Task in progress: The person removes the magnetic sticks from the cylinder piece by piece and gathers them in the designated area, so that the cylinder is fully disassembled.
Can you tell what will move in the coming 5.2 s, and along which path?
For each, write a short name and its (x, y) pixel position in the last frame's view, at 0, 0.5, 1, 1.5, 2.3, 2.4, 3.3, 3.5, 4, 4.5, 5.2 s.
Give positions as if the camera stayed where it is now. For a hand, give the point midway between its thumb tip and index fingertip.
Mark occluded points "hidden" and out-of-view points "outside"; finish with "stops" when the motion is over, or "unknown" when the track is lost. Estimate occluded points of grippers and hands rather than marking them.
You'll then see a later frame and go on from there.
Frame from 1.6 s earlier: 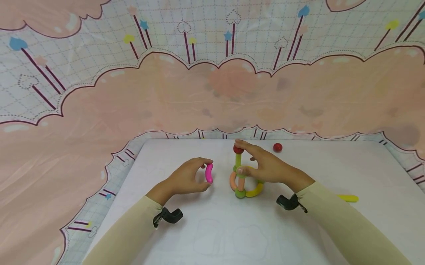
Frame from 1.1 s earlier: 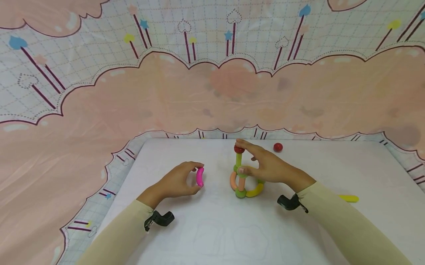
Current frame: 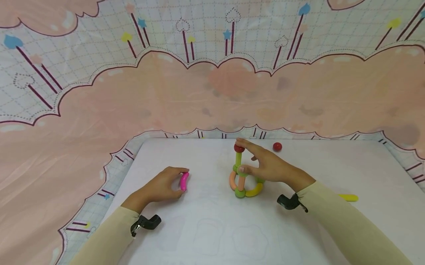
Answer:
green magnetic ball: (242, 170) (242, 170) (242, 170) (242, 170) (242, 170) (242, 170) (242, 171) (242, 171) (241, 171) (243, 168) (258, 161)
left hand: (182, 181) (179, 184) (179, 185) (189, 178) (228, 183) (229, 183) (240, 186) stops
right hand: (232, 154) (233, 155) (232, 155) (233, 155) (242, 158) (243, 161) (238, 174) (238, 174) (237, 174) (239, 171) (253, 163)

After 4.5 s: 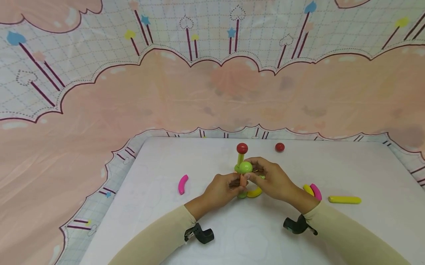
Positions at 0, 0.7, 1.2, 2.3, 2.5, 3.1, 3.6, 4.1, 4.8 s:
green magnetic ball: (246, 168) (260, 161) (275, 153) (291, 142) (292, 142) (292, 141) (290, 145) (289, 149) (288, 150)
right hand: (241, 170) (255, 162) (269, 155) (286, 143) (287, 142) (287, 142) (286, 146) stops

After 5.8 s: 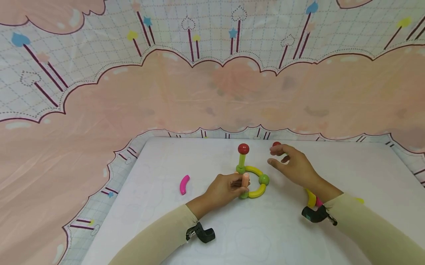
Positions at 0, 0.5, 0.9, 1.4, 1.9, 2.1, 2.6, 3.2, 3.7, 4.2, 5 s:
right hand: (265, 157) (248, 174) (242, 181) (240, 180) (239, 180) (239, 180) (239, 180) (240, 180) (240, 180) (241, 179) (244, 178)

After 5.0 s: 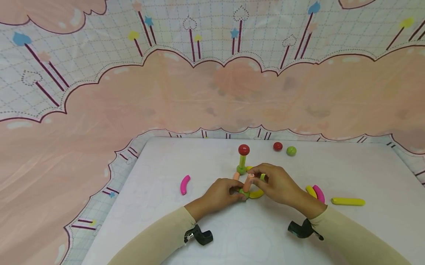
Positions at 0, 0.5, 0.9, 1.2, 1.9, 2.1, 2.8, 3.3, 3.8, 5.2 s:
peach straight magnetic stick: (248, 183) (253, 180) (258, 178) (262, 176) (271, 174) (275, 174) (287, 172) (293, 174) (302, 175) (324, 180)
right hand: (245, 179) (252, 174) (260, 174) (268, 177) (278, 177) (281, 176) (293, 175) (300, 175) (308, 175) (329, 180)

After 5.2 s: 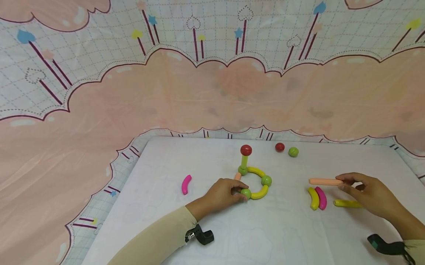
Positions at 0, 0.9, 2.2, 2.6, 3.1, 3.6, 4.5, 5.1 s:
peach straight magnetic stick: (326, 182) (341, 187) (346, 194) (346, 194) (347, 196) stops
left hand: (244, 194) (243, 194) (243, 194) (243, 194) (243, 194) (243, 194) (243, 193) (237, 187)
right hand: (331, 182) (347, 186) (353, 192) (354, 191) (355, 192) (350, 185) (307, 170) (287, 164)

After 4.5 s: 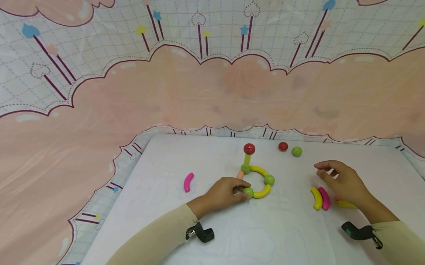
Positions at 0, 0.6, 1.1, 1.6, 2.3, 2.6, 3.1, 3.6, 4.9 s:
red magnetic ball: (249, 149) (249, 149) (249, 149) (249, 149) (249, 149) (249, 148) (249, 149) (250, 145) (286, 143)
left hand: (246, 192) (239, 186) (238, 169) (241, 164) stops
right hand: (311, 170) (291, 164) (276, 156) (260, 151) (244, 151) (244, 149) (243, 151) (245, 147) (281, 142)

